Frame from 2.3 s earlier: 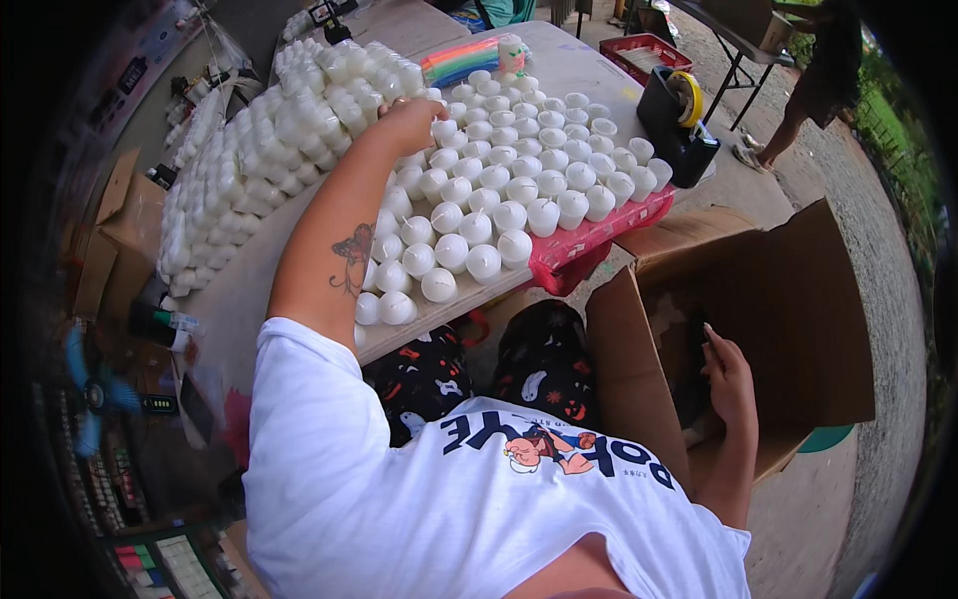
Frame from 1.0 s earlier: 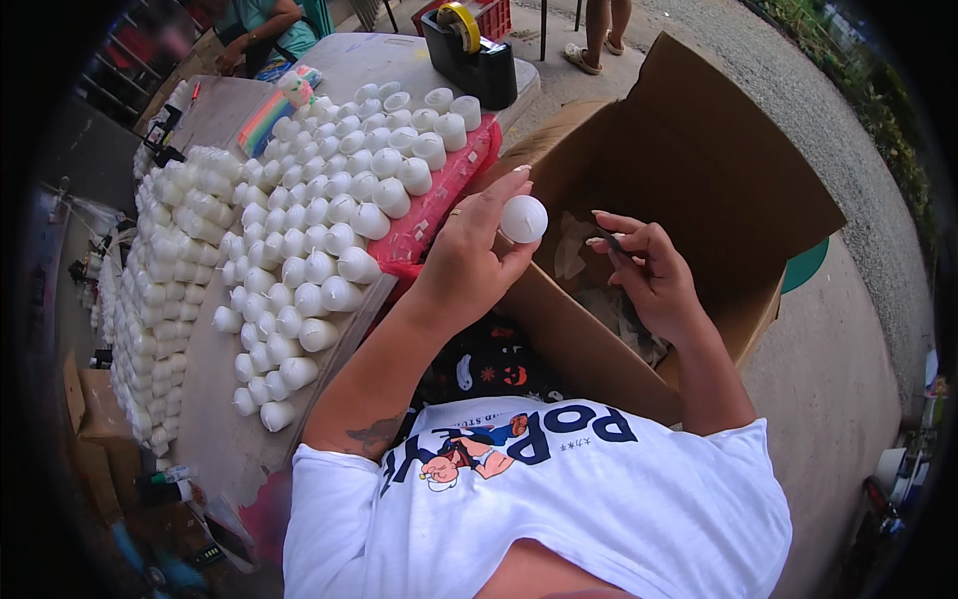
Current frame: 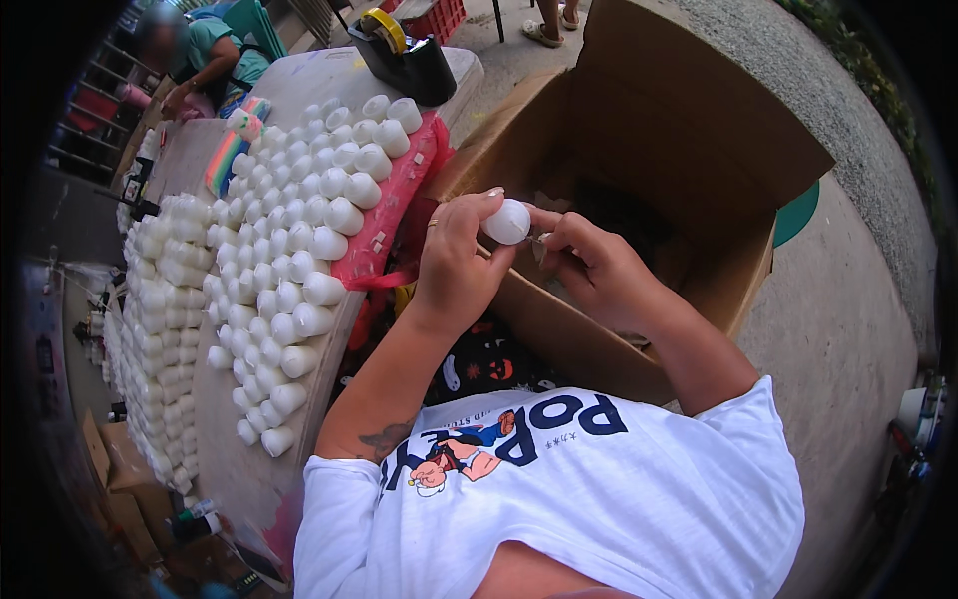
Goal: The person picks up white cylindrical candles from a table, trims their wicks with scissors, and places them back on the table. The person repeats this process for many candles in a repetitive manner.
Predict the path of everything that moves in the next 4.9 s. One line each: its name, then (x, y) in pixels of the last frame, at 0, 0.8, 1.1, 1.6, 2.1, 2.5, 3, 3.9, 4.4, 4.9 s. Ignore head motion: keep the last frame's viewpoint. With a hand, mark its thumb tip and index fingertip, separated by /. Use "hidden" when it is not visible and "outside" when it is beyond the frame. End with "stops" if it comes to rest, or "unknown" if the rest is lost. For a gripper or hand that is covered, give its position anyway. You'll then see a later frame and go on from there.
small metal cutting tool: (542, 240) (551, 232) (553, 229) (607, 183) (579, 195) (572, 212) (576, 217) (553, 218) stops
white candle: (506, 222) (517, 226) (522, 226) (517, 238) (190, 332) (207, 337) stops
white candle: hidden hidden hidden hidden hidden (274, 241) (289, 209) (518, 211) (520, 212) (523, 217)
left hand: (511, 238)/(499, 198) (528, 243)/(507, 208) (530, 245)/(511, 207) (533, 265)/(514, 218) (205, 327)/(188, 316) (256, 243)/(250, 211) (283, 235)/(289, 201) (526, 233)/(511, 188) (521, 235)/(515, 190) (519, 238)/(519, 192)
right hand: (562, 261)/(559, 245) (552, 241)/(552, 231) (556, 239)/(553, 230) (601, 195)/(607, 191) (585, 200)/(585, 199) (575, 220)/(572, 215) (580, 225)/(576, 219) (558, 236)/(561, 226) (557, 243)/(545, 220) (562, 238)/(558, 227)

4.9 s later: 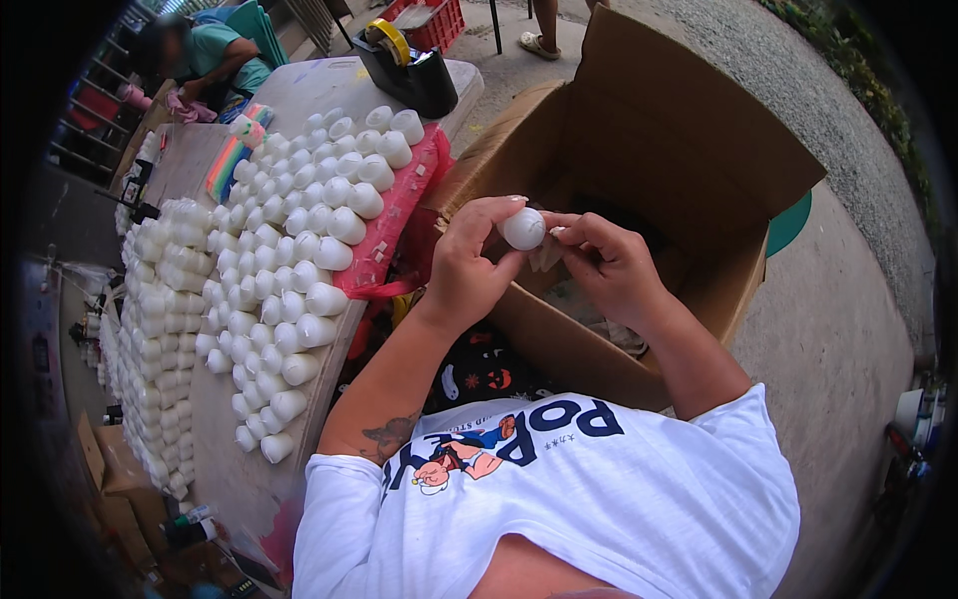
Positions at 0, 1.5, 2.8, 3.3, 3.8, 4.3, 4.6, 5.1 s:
small metal cutting tool: (552, 234) (588, 221) (558, 250) (536, 267) (531, 262) (528, 269) (526, 268) (541, 246)
white candle: (522, 229) (432, 236) (208, 386) stops
left hand: (518, 249)/(519, 204) (451, 244)/(419, 186) (323, 412)/(241, 409) (314, 412)/(270, 401) (361, 331)/(332, 290) (346, 326)/(324, 286) (351, 324)/(317, 280) (346, 268)/(315, 240)
right hand: (560, 249)/(556, 239) (590, 222)/(594, 223) (566, 255)/(560, 253) (548, 270)/(538, 269) (552, 270)/(540, 268) (544, 278)/(535, 273) (542, 275)/(535, 271) (558, 259)/(549, 251)

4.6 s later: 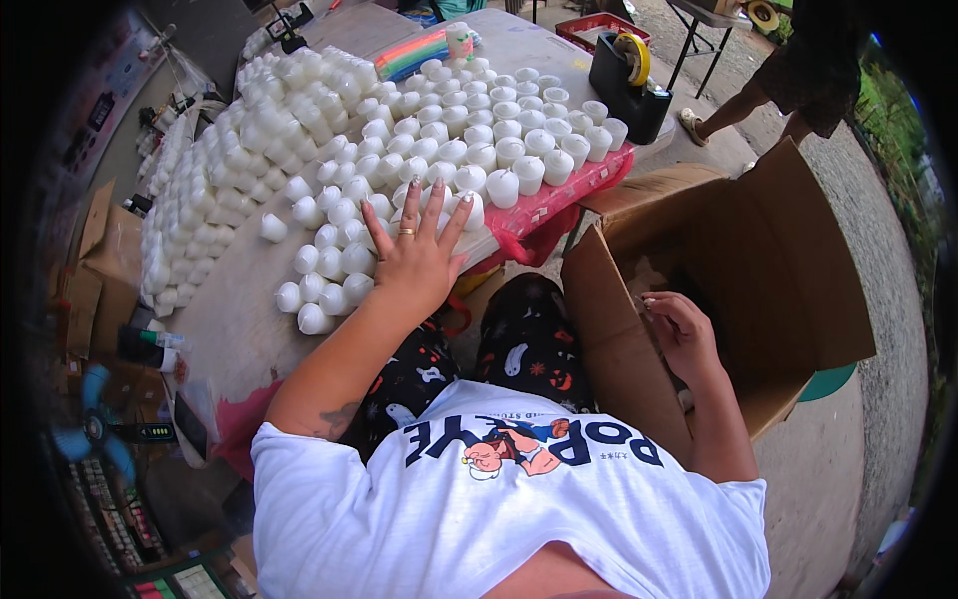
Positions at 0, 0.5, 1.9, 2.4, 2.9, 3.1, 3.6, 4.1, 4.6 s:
small metal cutting tool: (645, 301) (666, 291) (668, 282) (673, 279) stops
white candle: (470, 213) (507, 188) (671, 259) stops
left hand: (465, 258)/(467, 200) (494, 208)/(485, 167) (643, 275)/(649, 241) (652, 283)/(647, 245) (649, 279)/(643, 247) (650, 280)/(644, 246) (647, 278)/(651, 247) stops
right hand: (652, 314)/(652, 307) (672, 309)/(672, 298) (669, 301)/(672, 293) (676, 297)/(680, 291) stops

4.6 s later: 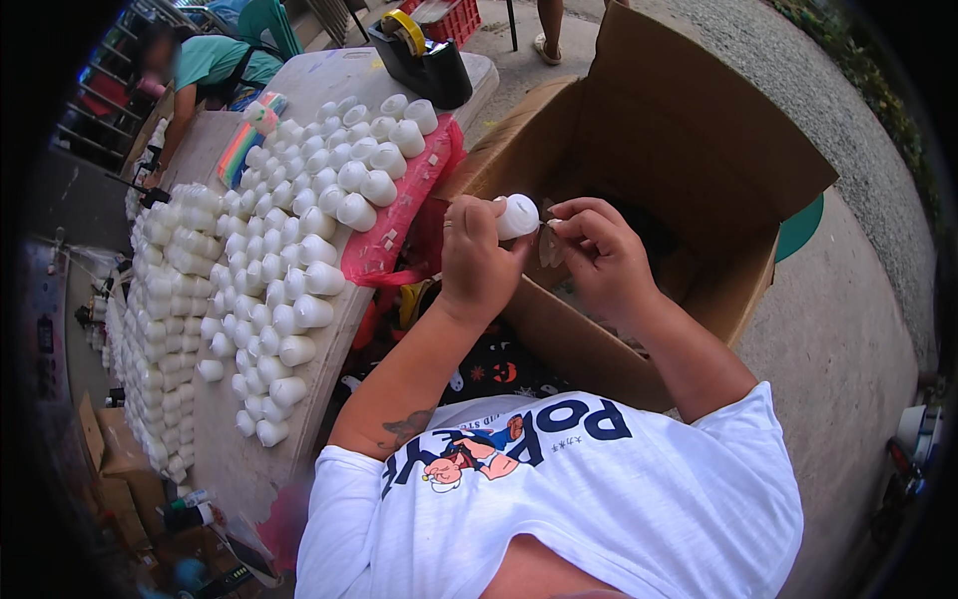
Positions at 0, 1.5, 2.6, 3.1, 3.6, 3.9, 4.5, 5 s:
small metal cutting tool: (546, 222) (585, 214) (584, 232) (585, 231) (581, 222) (587, 205) (546, 223) (556, 215)
white candle: (516, 216) (343, 229) (313, 279) stops
white candle: (274, 407) (274, 407) (274, 407) (274, 414) (275, 421) (297, 360) (529, 217) (526, 225)
left hand: (524, 231)/(502, 203) (356, 236)/(340, 221) (348, 278)/(369, 253) (331, 407)/(291, 384) (295, 419)/(261, 407) (332, 365)/(286, 342) (544, 236)/(513, 211) (539, 242)/(512, 217)
right hand: (555, 241)/(559, 238) (591, 218)/(591, 212) (589, 233)/(591, 229) (591, 229)/(594, 227) (585, 218)/(589, 219) (585, 206)/(581, 201) (553, 223)/(562, 219) (555, 218)/(568, 220)

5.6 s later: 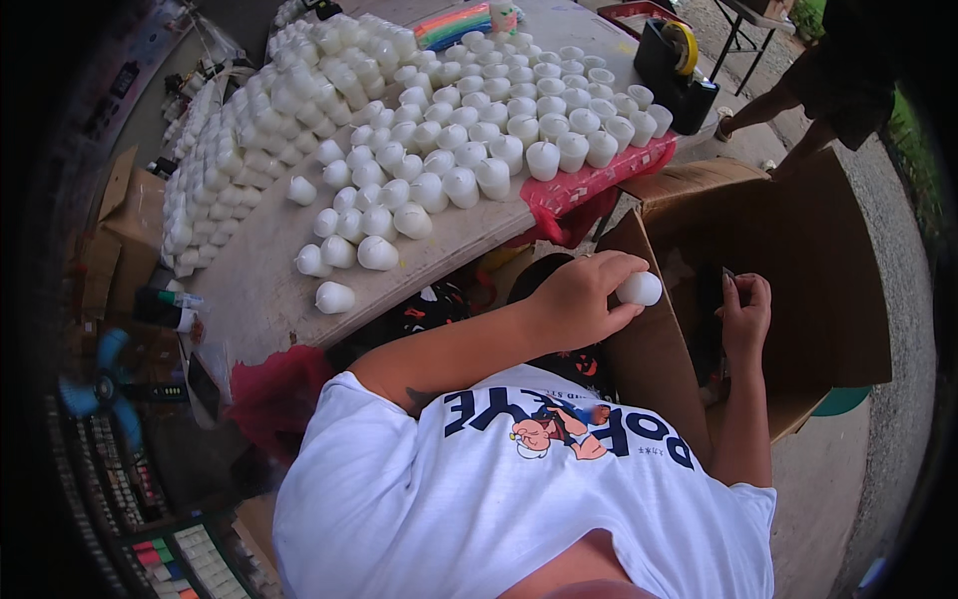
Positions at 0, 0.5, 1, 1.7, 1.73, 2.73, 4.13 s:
small metal cutting tool: (729, 279) (703, 275) (710, 275) (713, 279) (713, 279) (701, 276) (704, 277)
white candle: (639, 289) (359, 276) (351, 267) stops
white candle: (395, 193) (395, 193) (395, 193) (383, 189) (382, 190) (651, 235) (675, 266)
left hand: (633, 309)/(643, 270) (372, 298)/(358, 261) (350, 236)/(345, 205) (370, 187)/(368, 181) (368, 182)/(365, 177) (670, 260)/(677, 205) (698, 293)/(687, 248)
right hand: (729, 278)/(732, 285) (706, 276)/(709, 280) (711, 278)/(716, 281) (716, 284)/(721, 287) (716, 283)/(722, 287) (706, 284)/(710, 284) (707, 281)/(711, 286)

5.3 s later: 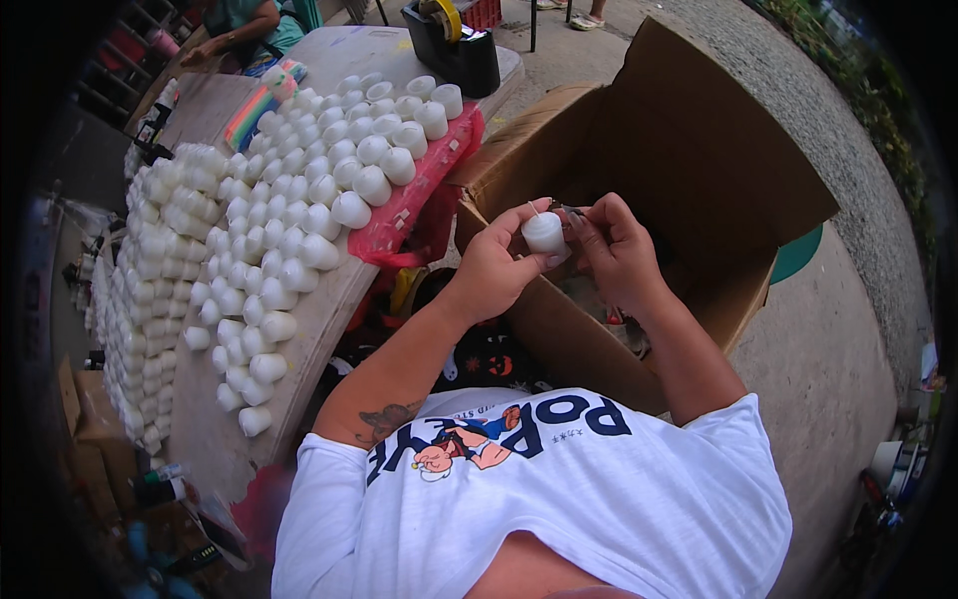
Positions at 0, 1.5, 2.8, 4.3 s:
white candle: (543, 234) (192, 324) (180, 316) hidden
left hand: (556, 255)/(547, 201) (212, 320)/(190, 284) (371, 399)/(368, 332) (466, 376)/(438, 312)
right hand: (569, 231)/(577, 231) (568, 218)/(564, 212) (585, 263)/(589, 255) (612, 307)/(612, 303)

